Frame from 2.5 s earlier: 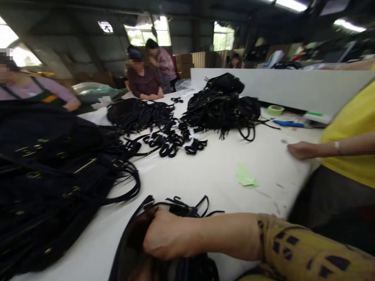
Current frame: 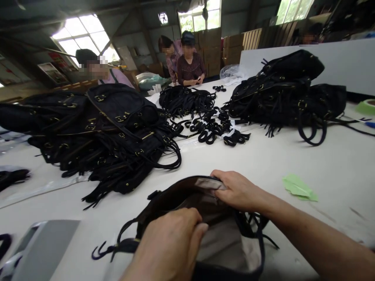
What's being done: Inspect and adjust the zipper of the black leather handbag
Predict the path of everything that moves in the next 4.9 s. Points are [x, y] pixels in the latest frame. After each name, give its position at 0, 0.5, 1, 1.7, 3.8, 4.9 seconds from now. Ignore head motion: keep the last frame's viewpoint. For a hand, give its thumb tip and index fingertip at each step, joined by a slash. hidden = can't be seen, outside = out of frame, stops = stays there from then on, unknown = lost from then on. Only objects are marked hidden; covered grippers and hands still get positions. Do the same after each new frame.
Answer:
black leather handbag: [202, 234] [205, 238] [205, 242] [214, 227] [214, 236] [216, 231]
left hand: [199, 224]/[200, 223] [221, 200]/[219, 192] unknown
right hand: [216, 191]/[212, 187] [232, 203]/[213, 182] [240, 197]/[219, 182] [202, 195]/[202, 183] [207, 209]/[195, 204] unknown

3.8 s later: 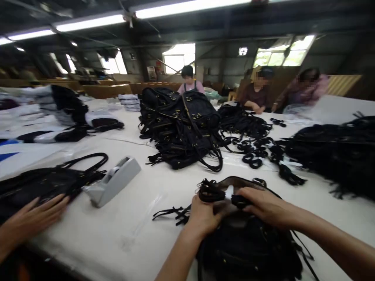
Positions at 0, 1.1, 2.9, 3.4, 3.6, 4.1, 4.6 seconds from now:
black leather handbag: [246, 238] [247, 239] hidden hidden hidden [229, 226] [235, 234]
thin clear plastic tag fastener: hidden hidden hidden hidden [143, 223] [145, 183] [169, 169]
left hand: [225, 215]/[220, 195] [239, 220]/[235, 213] unknown

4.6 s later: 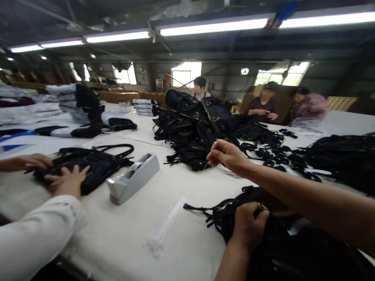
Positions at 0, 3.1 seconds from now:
black leather handbag: [287, 242] [307, 240]
thin clear plastic tag fastener: [207, 162] [273, 202]
left hand: [266, 212]/[270, 214] [261, 210]/[260, 205]
right hand: [209, 154]/[213, 155] [277, 204]/[280, 208]

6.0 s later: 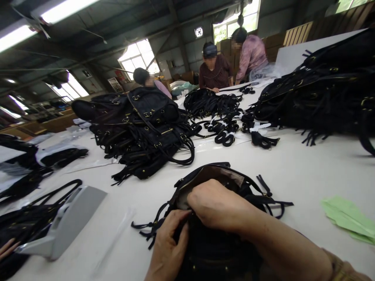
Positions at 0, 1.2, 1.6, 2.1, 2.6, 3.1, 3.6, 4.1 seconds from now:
black leather handbag: [214, 238] [213, 233] [211, 231] [210, 232] [211, 228] [213, 226] [208, 235] [208, 235]
thin clear plastic tag fastener: [190, 214] [172, 193] [172, 191] [169, 197] [174, 192] hidden hidden hidden
left hand: [186, 223]/[191, 213] [170, 199]/[171, 195] [169, 193]/[163, 187] [167, 195]/[160, 193] [173, 204]/[177, 204] [174, 195]/[177, 198] [169, 195]/[172, 198] [169, 199]/[172, 201]
right hand: [199, 207]/[199, 212] [182, 193]/[172, 196] [174, 196]/[170, 196] [171, 201]/[168, 201] [179, 191]/[175, 195] [185, 191]/[180, 193] [185, 196]/[180, 198] [183, 199]/[180, 202]

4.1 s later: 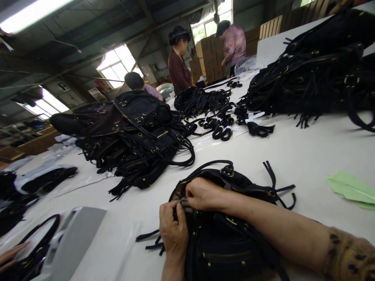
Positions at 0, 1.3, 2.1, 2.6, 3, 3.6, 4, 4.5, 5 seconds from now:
black leather handbag: [226, 234] hidden hidden [175, 218] [188, 225] [199, 228] [196, 230] [198, 232] [200, 231]

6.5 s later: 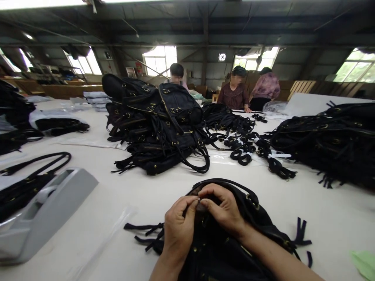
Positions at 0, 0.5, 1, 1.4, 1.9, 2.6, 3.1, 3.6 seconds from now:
black leather handbag: [223, 246] [226, 245] [228, 245] [242, 260] [260, 280] [238, 215] [230, 237] [234, 222]
left hand: [196, 201]/[200, 199] [197, 202]/[200, 203] [197, 203]/[200, 206] [209, 210]/[209, 208] [195, 244]/[188, 236] [184, 257]/[182, 255] [167, 268]/[173, 260] [168, 273]/[164, 255]
right hand: [202, 199]/[200, 197] [204, 197]/[204, 202] [203, 198]/[202, 203] outside/[266, 272] outside [268, 178]/[273, 178] [247, 216]/[233, 191] [210, 225]/[195, 204]

